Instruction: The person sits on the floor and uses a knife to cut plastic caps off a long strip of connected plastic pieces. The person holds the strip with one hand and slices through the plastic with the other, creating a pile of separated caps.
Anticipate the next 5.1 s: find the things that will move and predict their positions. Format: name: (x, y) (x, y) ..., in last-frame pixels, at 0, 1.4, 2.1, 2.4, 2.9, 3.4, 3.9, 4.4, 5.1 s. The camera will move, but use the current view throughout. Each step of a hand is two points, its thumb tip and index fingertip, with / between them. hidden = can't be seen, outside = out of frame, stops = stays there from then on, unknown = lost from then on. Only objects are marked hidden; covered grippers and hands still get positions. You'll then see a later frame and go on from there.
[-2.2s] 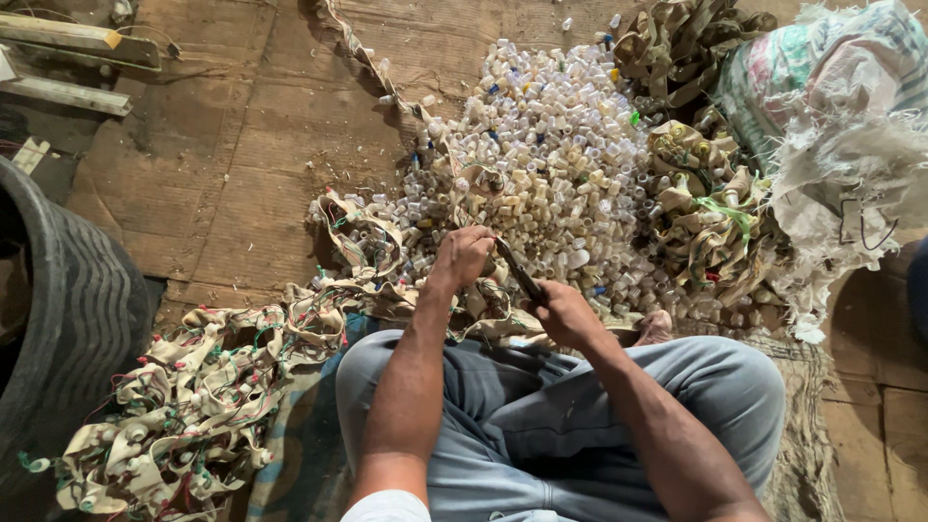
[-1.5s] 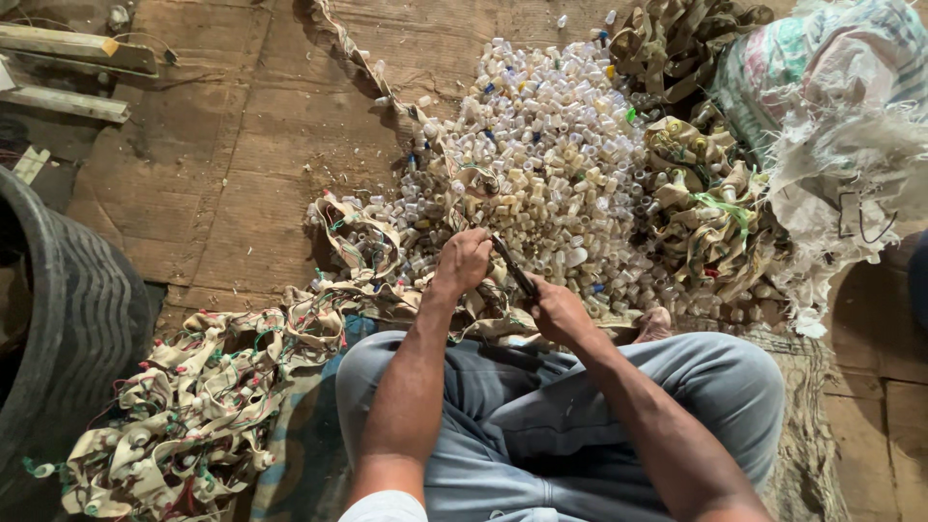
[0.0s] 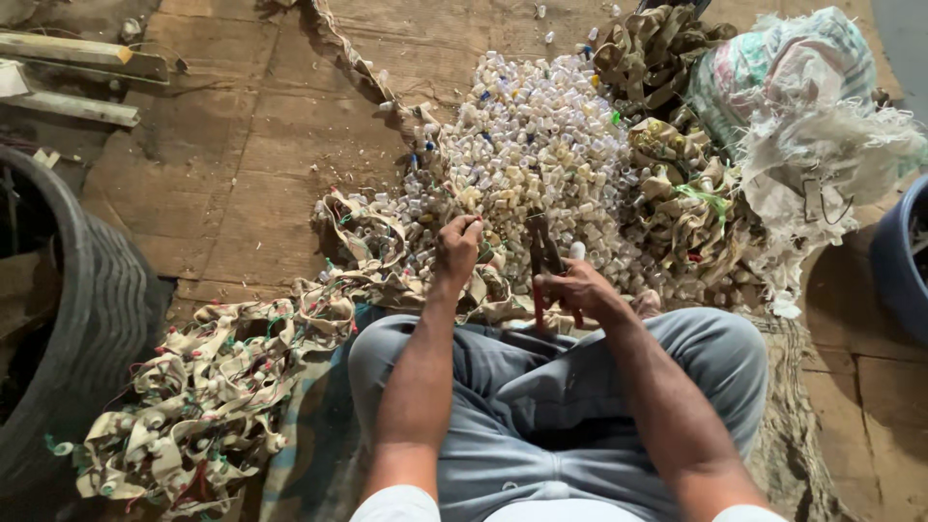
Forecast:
red-handled cutting pliers: (548, 267) (521, 204) (533, 209) (529, 203) (535, 231) (525, 223) (545, 225) (525, 252) (520, 253)
long beige strip with plastic caps: (450, 194) (472, 191) (468, 195) (452, 188) (445, 183) (450, 181) stops
left hand: (477, 221)/(480, 222) (484, 240)/(492, 235) (505, 240)/(505, 229) (498, 237)/(500, 229) (481, 218)/(476, 216) (471, 213)/(467, 211) (473, 209)/(467, 211) (474, 211)/(471, 213) (473, 218)/(477, 221)
right hand: (540, 280)/(544, 285) (520, 225)/(510, 208) (515, 231)/(523, 220) (511, 219)/(520, 207) (517, 240)/(520, 250) (535, 242)/(528, 230) (539, 242)/(531, 247) (532, 278)/(542, 275) (526, 279)/(537, 275)

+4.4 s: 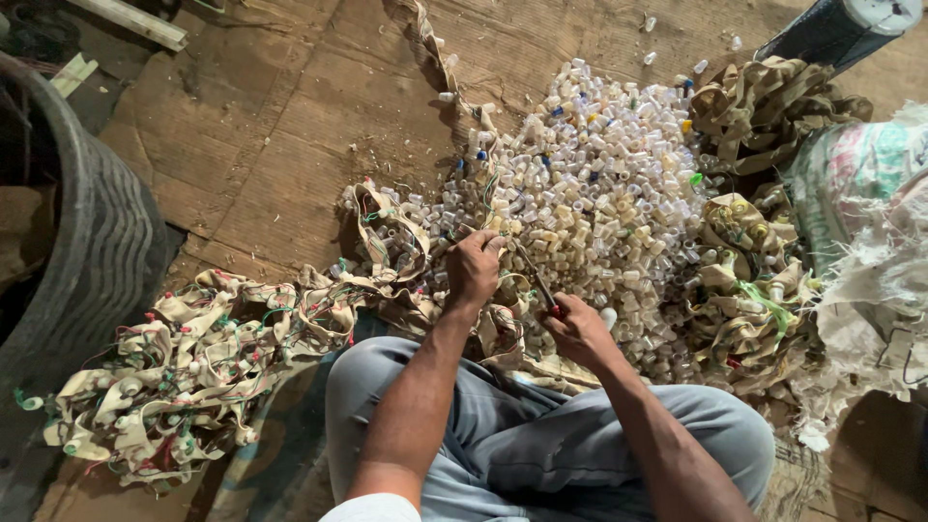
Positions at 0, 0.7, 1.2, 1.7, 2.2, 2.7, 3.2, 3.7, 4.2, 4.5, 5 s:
red-handled cutting pliers: (544, 289) (538, 289) (533, 284) (550, 288) (564, 274) (560, 268) (562, 267) (534, 297) (584, 279) (584, 267) (573, 259)
long beige strip with plastic caps: (489, 200) (488, 201) (488, 201) (487, 198) (489, 201) (508, 235) (511, 234) (519, 232) (502, 209) (503, 205) (495, 202)
left hand: (503, 236)/(500, 235) (501, 240)/(504, 243) (502, 243)/(503, 240) (501, 239)/(501, 241) (496, 244)/(498, 243) (482, 264)/(479, 259) (507, 263)/(515, 251) (526, 274)/(528, 261) (500, 232)/(501, 227) (506, 239)/(504, 228) (488, 240)/(500, 235)
right hand: (543, 317)/(554, 317) (537, 317)/(549, 315) (538, 312)/(538, 311) (541, 304)/(544, 316) (554, 285)/(550, 280) (529, 282)/(542, 275) (531, 275)/(540, 273) (524, 284)/(520, 286) (591, 281)/(577, 280) (572, 278)/(558, 272) (560, 287)/(564, 278)

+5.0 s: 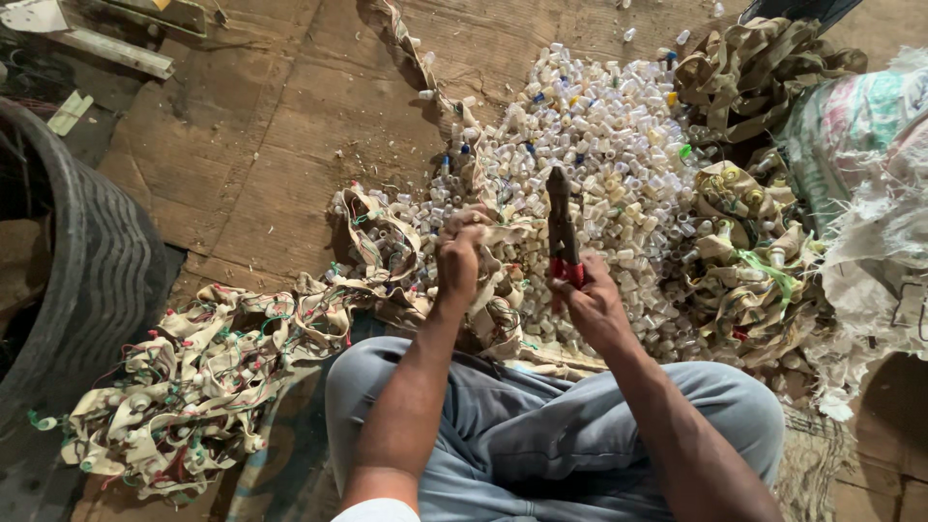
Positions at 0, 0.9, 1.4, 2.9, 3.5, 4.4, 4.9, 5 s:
red-handled cutting pliers: (564, 246) (537, 274) (537, 273) (524, 273) (534, 271) (532, 268) (533, 272) (540, 265)
right hand: (553, 276)/(557, 267) (550, 305)/(548, 273) (548, 302)/(549, 268) (536, 306)/(539, 271) (561, 293)/(554, 256) (551, 287)/(547, 253) (532, 289)/(545, 295) (534, 284)/(534, 295)

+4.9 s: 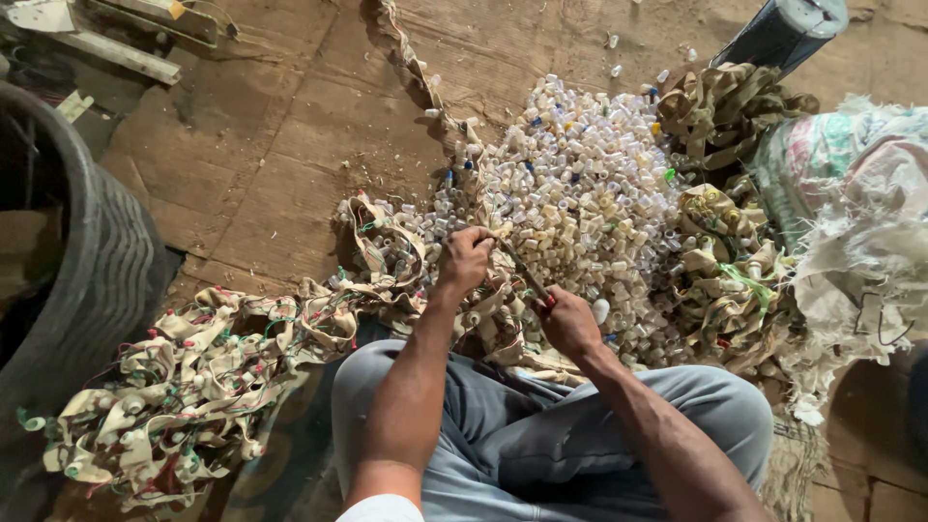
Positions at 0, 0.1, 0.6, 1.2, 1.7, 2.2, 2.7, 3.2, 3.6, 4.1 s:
red-handled cutting pliers: (534, 284) (541, 276) (560, 270) (558, 281) (577, 315) (574, 333) stops
long beige strip with plastic caps: (481, 206) (478, 204) (477, 217) (512, 253) (523, 282) (537, 271) (531, 262) (510, 252) stops
left hand: (488, 240)/(494, 243) (492, 238)/(496, 240) (464, 240)/(472, 238) (510, 280)/(515, 278) (563, 368)/(559, 362) (564, 360)/(565, 356) (543, 297)/(537, 282) (538, 292)/(531, 276) (528, 291)/(530, 279) (531, 289)/(527, 277)
right hand: (533, 300)/(545, 307) (536, 295)/(535, 306) (550, 295)/(547, 311) (550, 288)/(548, 286) (556, 288)/(572, 271) (553, 298)/(542, 287) (554, 294)/(542, 281) (543, 279)/(539, 278) (548, 288)/(544, 273) (564, 287)/(554, 271)

